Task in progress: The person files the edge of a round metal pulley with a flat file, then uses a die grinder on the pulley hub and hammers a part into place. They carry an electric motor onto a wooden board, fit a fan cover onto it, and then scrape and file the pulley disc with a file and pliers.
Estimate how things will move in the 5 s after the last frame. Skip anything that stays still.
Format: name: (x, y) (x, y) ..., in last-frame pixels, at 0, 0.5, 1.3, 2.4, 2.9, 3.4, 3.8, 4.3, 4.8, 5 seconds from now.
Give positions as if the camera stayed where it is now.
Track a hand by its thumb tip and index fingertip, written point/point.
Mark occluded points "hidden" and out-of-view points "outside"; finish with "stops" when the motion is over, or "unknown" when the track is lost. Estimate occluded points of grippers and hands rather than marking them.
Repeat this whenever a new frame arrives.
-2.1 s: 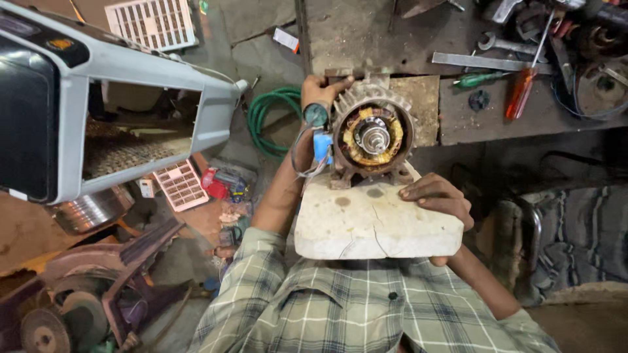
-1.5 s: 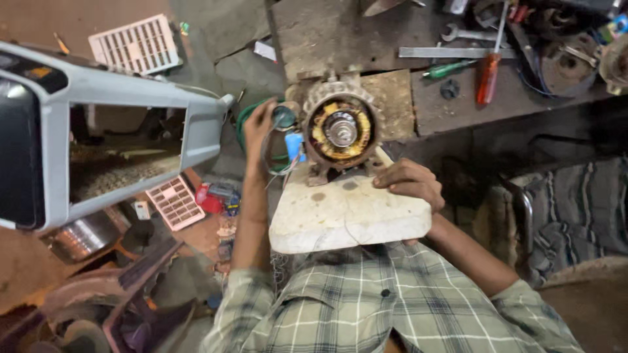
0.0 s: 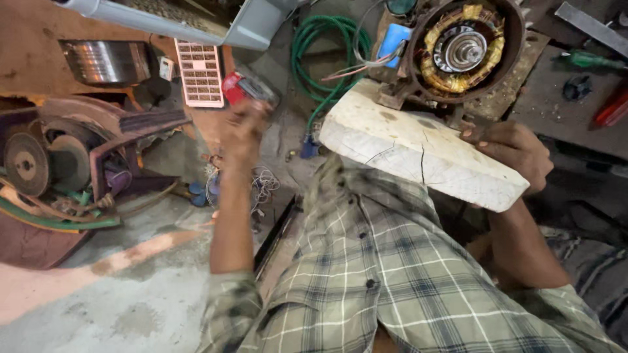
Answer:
electric motor mounted on white wooden board: (446, 88) (430, 84) (469, 75) (475, 69) (456, 75) (456, 75) (487, 84) (418, 93) stops
round reddish metal end cover disc: hidden hidden hidden hidden hidden hidden outside (627, 36) (562, 34) (553, 34)
left hand: (259, 111)/(260, 110) (298, 81)/(302, 67) (480, 78)/(530, 22) (492, 103)/(521, 45) (374, 183)/(368, 151) (417, 140)/(426, 89) outside (599, 67)/outside outside outside
right hand: (472, 190)/(484, 142) (480, 201)/(488, 143) outside outside outside unknown

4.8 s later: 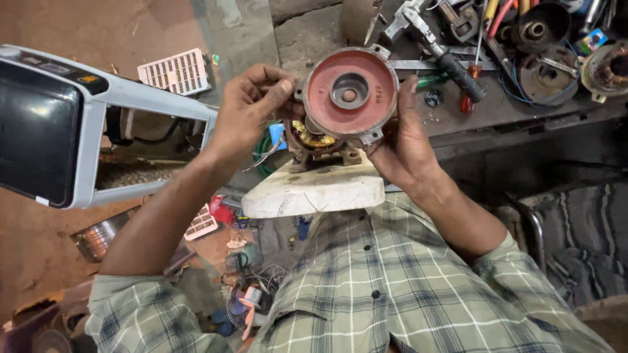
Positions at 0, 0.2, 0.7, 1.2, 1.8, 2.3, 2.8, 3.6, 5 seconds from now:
round reddish metal end cover disc: (349, 94) (348, 96) (347, 96) (361, 84) (361, 83) (375, 81) (379, 85) (432, 47) (424, 103)
left hand: (288, 85)/(294, 85) (287, 81)/(294, 85) (297, 62)/(307, 59) (306, 56)/(315, 62) (305, 68)/(312, 72) (320, 95)/(314, 75) (337, 94)/(324, 63) (467, 114)/outside (417, 97)/(407, 92)
right hand: (418, 83)/(364, 77) (413, 90)/(366, 84) (384, 135)/(362, 120) (409, 104)/(377, 97) (427, 72)/(387, 82) (431, 62)/(389, 55) (414, 70)/(364, 93) (498, 36)/(508, 32) outside

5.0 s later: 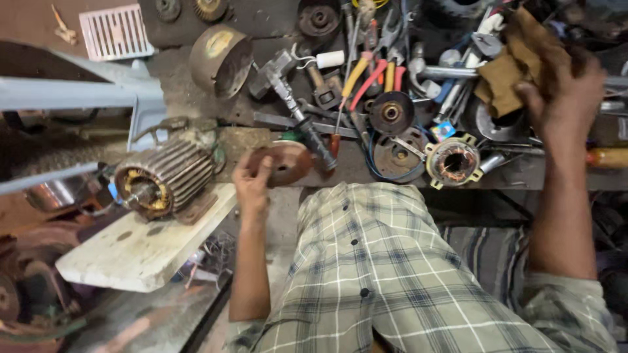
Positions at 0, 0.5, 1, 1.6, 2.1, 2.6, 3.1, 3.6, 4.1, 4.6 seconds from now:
round reddish metal end cover disc: (281, 163) (278, 180) (297, 167) (335, 152) (329, 153) (312, 160) (315, 164) stops
brown cloth: (523, 65) (523, 64) (523, 64) (352, 60) stops
red-handled pliers: (490, 46) (490, 46) (491, 48) (493, 49) (428, 99) (344, 163) (343, 168) stops
left hand: (271, 159)/(268, 149) (266, 173)/(263, 163) (291, 160)/(287, 148) (340, 158)/(336, 138) (336, 153)/(326, 132) (326, 163)/(314, 140) (329, 167)/(317, 142) (329, 164)/(319, 141) (328, 166)/(318, 150) (328, 166)/(320, 152)

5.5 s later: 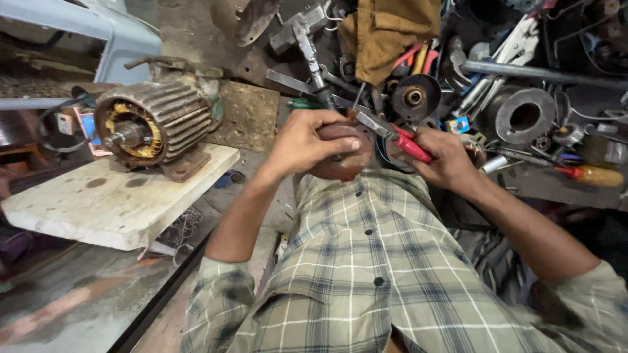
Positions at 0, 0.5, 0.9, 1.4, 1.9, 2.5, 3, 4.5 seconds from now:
round reddish metal end cover disc: (341, 151) (341, 143) (340, 145) (334, 139) (335, 133) (333, 134) (335, 143) (336, 152)
left hand: (354, 142)/(349, 127) (354, 143)/(351, 122) (354, 141)/(348, 121) (351, 136)/(342, 121) (347, 130)/(338, 117) (347, 134)/(338, 117) (353, 138)/(345, 120) (352, 137)/(350, 117)
right hand: (401, 160)/(419, 154) (400, 167)/(412, 155) (398, 169)/(416, 155) (393, 163)/(408, 150) (392, 160)/(410, 149) (400, 154)/(414, 142) (396, 162)/(401, 152) (395, 157)/(407, 140)

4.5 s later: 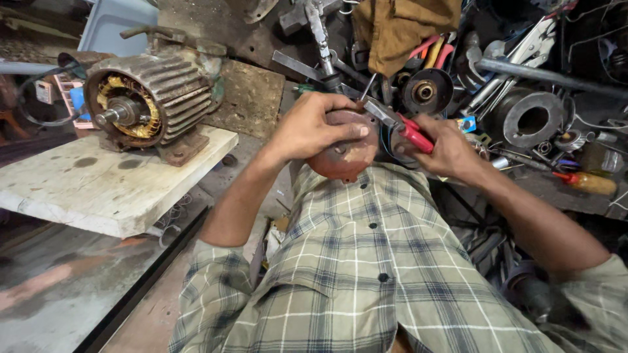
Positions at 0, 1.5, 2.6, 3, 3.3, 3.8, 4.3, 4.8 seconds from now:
round reddish metal end cover disc: (343, 145) (343, 138) (340, 132) (340, 133) (340, 136) (340, 137) (346, 134) (349, 130)
left hand: (362, 130)/(361, 109) (362, 127)/(357, 107) (358, 124)/(347, 109) (357, 124)/(349, 112) (357, 127)/(351, 115) (357, 128)/(353, 116) (366, 131)/(350, 112) (369, 127)/(353, 106)
right hand: (400, 152)/(413, 136) (403, 154)/(395, 106) (391, 154)/(402, 144) (393, 152)/(402, 143) (394, 153)/(401, 142) (397, 150)/(402, 137) stops

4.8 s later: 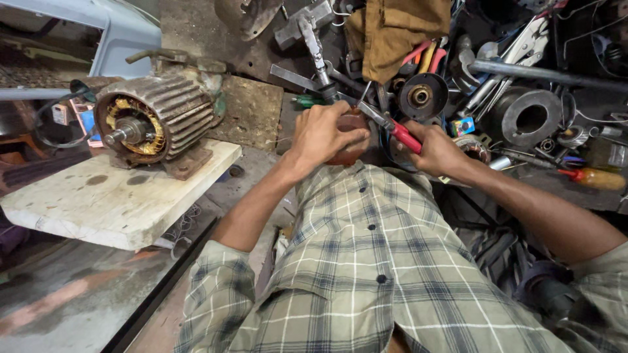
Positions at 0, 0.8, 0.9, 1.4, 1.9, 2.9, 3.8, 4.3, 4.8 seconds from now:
round reddish metal end cover disc: (347, 137) (335, 132) (334, 131) (334, 137) (337, 143) (339, 134) (336, 137) (334, 130) (323, 136)
red-handled pliers: (394, 127) (391, 125) (389, 124) (391, 125) (393, 128) (393, 124) (393, 124) (394, 122) (405, 112)
left hand: (367, 133)/(350, 114) (311, 115)/(318, 116) (307, 117)/(316, 117) (302, 119)/(329, 111) (316, 132)/(338, 120) (312, 117)/(321, 128) (335, 134)/(336, 115) (336, 128)/(332, 116) (301, 117)/(329, 108)
right hand: (408, 151)/(401, 140) (393, 146)/(397, 134) (394, 147)/(399, 138) (395, 147)/(398, 131) (397, 145)/(399, 133) (399, 146)/(402, 133) (398, 142)/(399, 129) (399, 143)/(405, 134) (407, 143)/(406, 113)

